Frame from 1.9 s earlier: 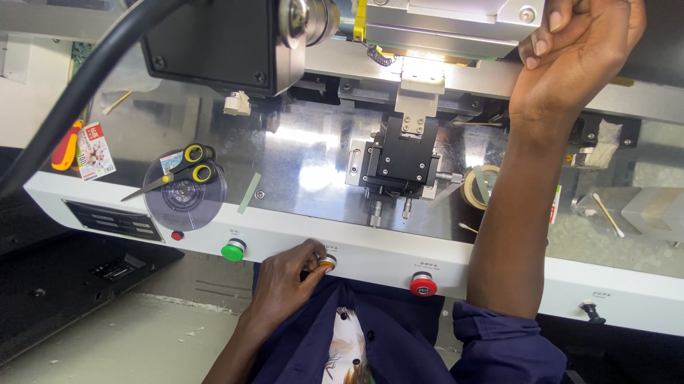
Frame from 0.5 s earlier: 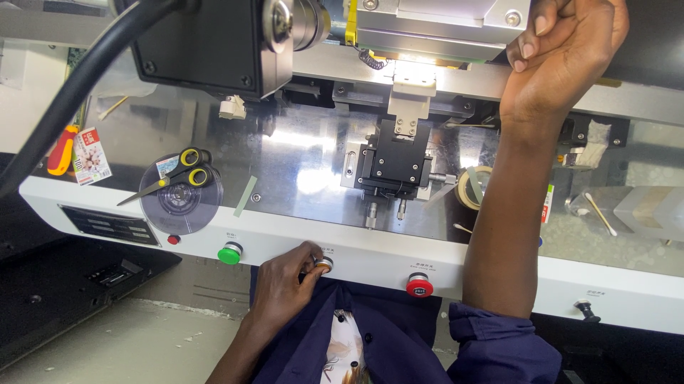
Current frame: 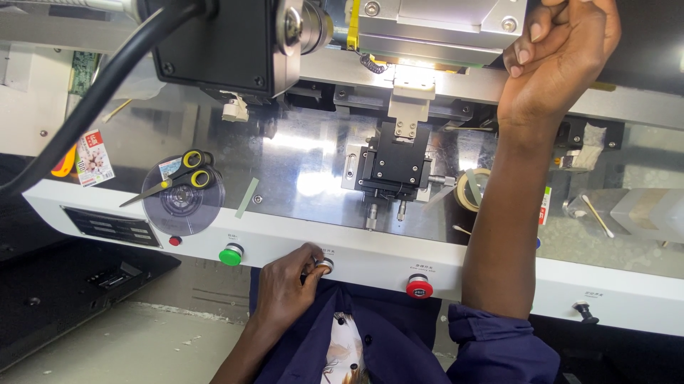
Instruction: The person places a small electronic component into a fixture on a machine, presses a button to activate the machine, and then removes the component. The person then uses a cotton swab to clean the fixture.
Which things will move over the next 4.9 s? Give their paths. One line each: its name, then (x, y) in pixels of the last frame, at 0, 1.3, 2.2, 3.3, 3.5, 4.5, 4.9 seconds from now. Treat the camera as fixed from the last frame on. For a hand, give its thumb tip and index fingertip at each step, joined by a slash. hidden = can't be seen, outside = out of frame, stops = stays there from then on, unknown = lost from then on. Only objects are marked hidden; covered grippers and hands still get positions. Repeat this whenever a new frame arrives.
right hand: outside/(560, 3) (579, 6)/(563, 15) (583, 5)/(569, 7) (396, 211)/(401, 248) (398, 210)/(399, 246) (400, 214)/(386, 238) (402, 213)/(388, 236)

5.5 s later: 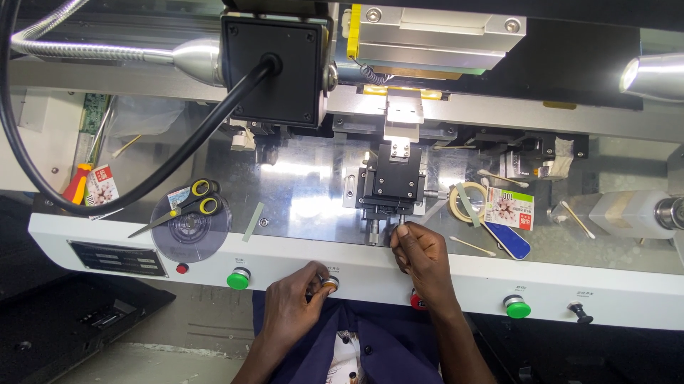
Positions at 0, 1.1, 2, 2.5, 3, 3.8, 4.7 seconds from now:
right hand: (401, 227)/(391, 250) (396, 228)/(391, 251) (512, 75)/(487, 101) (543, 39)/(522, 44) (534, 43)/(536, 45) (540, 35)/(528, 38) (542, 34)/(517, 42)

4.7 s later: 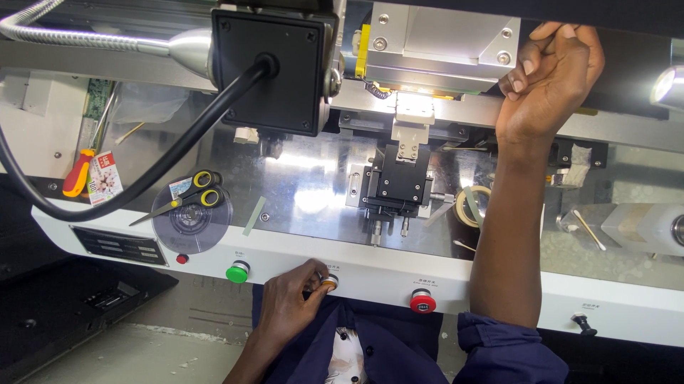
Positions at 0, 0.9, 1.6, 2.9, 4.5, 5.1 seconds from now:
right hand: (567, 32)/(539, 40) (562, 36)/(537, 44) (563, 35)/(537, 47) (562, 66)/(543, 82) unknown

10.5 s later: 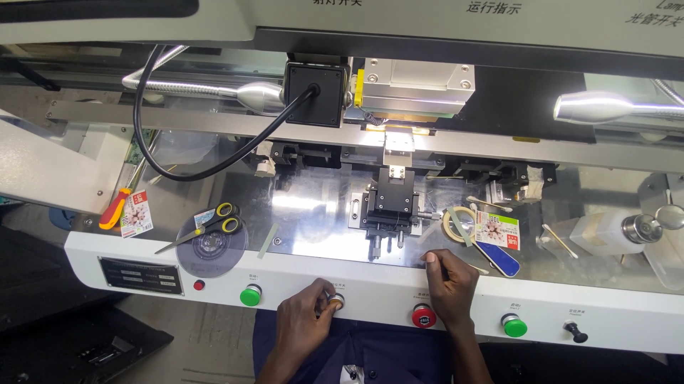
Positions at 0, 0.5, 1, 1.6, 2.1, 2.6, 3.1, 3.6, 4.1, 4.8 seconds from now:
black hinged fixture with silver plate: (397, 174) (397, 174) (393, 172) (394, 174) (396, 174) (397, 211) (387, 224) stops
left hand: (339, 305)/(332, 296) (356, 190)/(359, 195) (386, 155)/(382, 174) (382, 160)/(379, 175) (381, 167)/(379, 183) (377, 215)/(376, 225) (372, 237)/(376, 233) (372, 239)/(376, 227) stops
right hand: (431, 256)/(422, 261) (425, 166)/(414, 176) (401, 157)/(405, 174) (403, 159)/(408, 169) (409, 174)/(415, 189) (411, 221)/(408, 240) (402, 241)/(395, 237) (398, 241)/(394, 236) (412, 249)/(415, 245) (407, 252)/(407, 258)

